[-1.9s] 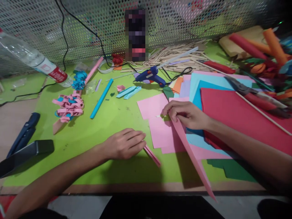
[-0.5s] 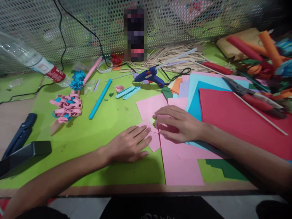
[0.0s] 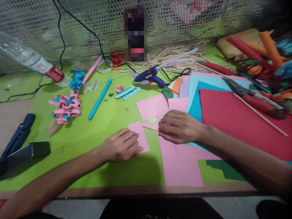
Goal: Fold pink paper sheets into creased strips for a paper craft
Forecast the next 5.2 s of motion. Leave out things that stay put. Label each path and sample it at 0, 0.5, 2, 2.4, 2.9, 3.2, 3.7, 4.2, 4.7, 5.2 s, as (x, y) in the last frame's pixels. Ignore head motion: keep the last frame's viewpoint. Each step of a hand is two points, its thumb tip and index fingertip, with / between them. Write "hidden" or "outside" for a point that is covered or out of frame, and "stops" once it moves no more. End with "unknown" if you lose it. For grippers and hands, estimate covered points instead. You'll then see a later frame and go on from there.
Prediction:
small pink paper rectangle: (139, 137) (137, 138) (142, 143) stops
left hand: (142, 149)/(138, 143) (139, 145)/(138, 135) (143, 155)/(143, 148) (141, 155)/(141, 138) (140, 151)/(139, 138) (139, 151)/(140, 139) (141, 154)/(139, 138) stops
right hand: (161, 134)/(161, 131) (152, 146)/(152, 146) (153, 149)/(144, 145) (151, 149)/(145, 146) (149, 153)/(144, 146) (149, 154)/(142, 146) stops

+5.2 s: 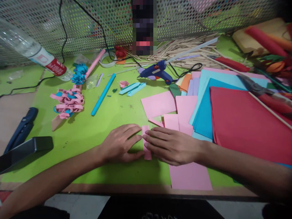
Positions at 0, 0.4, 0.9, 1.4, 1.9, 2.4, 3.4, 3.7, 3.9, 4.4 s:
left hand: (144, 152)/(143, 137) (144, 152)/(145, 135) (142, 151)/(144, 136) (143, 153)/(144, 137) (147, 153)/(145, 139) (147, 154)/(144, 140) (148, 154)/(144, 140) (148, 154)/(145, 139) stops
right hand: (155, 155)/(146, 146) (154, 155)/(146, 146) (157, 159)/(148, 149) (157, 159)/(148, 149) (156, 159)/(148, 149) (158, 162)/(154, 154) (157, 154)/(150, 146) (157, 151)/(150, 144) (157, 151)/(150, 142) (157, 145)/(150, 137)

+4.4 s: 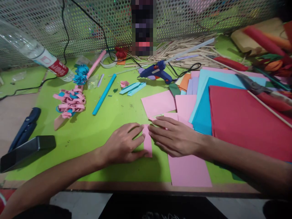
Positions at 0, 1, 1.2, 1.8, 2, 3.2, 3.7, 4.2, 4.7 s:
small pink paper rectangle: (147, 141) (147, 141) (147, 141) (147, 140) (147, 140) (150, 150) (162, 166) (153, 145) (150, 139)
left hand: (149, 154)/(145, 138) (148, 154)/(144, 138) (148, 153)/(144, 138) (147, 152)/(144, 137) (147, 152)/(144, 138) (148, 138)/(149, 132) (150, 156)/(154, 156) (151, 148)/(148, 134) (147, 139)/(143, 121)
right hand: (157, 143)/(150, 135) (159, 155)/(151, 144) (161, 158)/(153, 147) (162, 170)/(158, 159) (162, 172)/(159, 162) (156, 143)/(151, 140) (158, 160)/(149, 152) (155, 153)/(154, 139) (156, 142)/(153, 125)

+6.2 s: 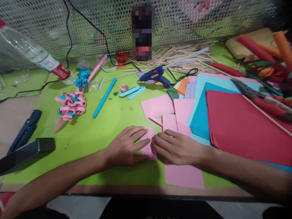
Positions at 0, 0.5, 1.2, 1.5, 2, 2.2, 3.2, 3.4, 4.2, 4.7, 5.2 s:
left hand: (148, 157)/(150, 140) (149, 157)/(149, 141) (148, 155)/(148, 141) (148, 155)/(147, 141) (148, 156)/(148, 141) (148, 155)/(147, 141) (146, 154)/(147, 140) (146, 154)/(145, 140) (145, 153)/(145, 141) (145, 152)/(150, 137) (151, 157)/(149, 137)
right hand: (158, 147)/(156, 145) (159, 152)/(150, 144) (158, 156)/(152, 148) (159, 149)/(152, 144) (157, 149)/(148, 144) (157, 151)/(148, 146) (158, 164)/(147, 146) (158, 164)/(148, 148) (159, 165)/(151, 151) (160, 169)/(152, 155) (164, 172)/(153, 158)

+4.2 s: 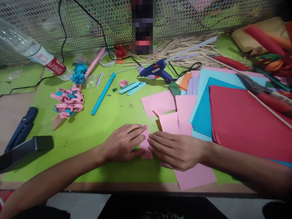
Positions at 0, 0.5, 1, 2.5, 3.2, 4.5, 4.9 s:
left hand: (145, 151)/(145, 138) (146, 150)/(150, 135) (151, 155)/(150, 135) (146, 155)/(150, 136) (148, 155)/(150, 136) (149, 157)/(149, 138) (150, 157)/(148, 137)
right hand: (159, 163)/(151, 149) (161, 167)/(153, 153) (165, 169)/(154, 156) (159, 163)/(153, 153) (161, 165)/(151, 155) (156, 151)/(148, 137) (156, 151)/(147, 137)

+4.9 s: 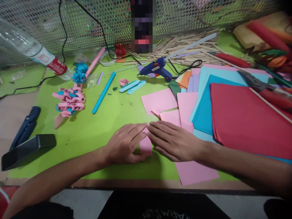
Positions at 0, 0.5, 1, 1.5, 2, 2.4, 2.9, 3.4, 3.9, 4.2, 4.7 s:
left hand: (150, 154)/(148, 135) (149, 153)/(150, 132) (150, 152)/(149, 132) (150, 152)/(149, 132) (151, 153)/(149, 132) (151, 153)/(149, 132) (149, 155)/(149, 133) (149, 157)/(150, 132) (142, 158)/(146, 154) (143, 161)/(149, 159) (145, 145)/(147, 143)
right hand: (156, 148)/(148, 135) (157, 155)/(151, 145) (158, 157)/(151, 147) (157, 154)/(151, 145) (154, 147)/(148, 132) (155, 152)/(148, 137) (162, 171)/(158, 164) (156, 153)/(152, 144) stops

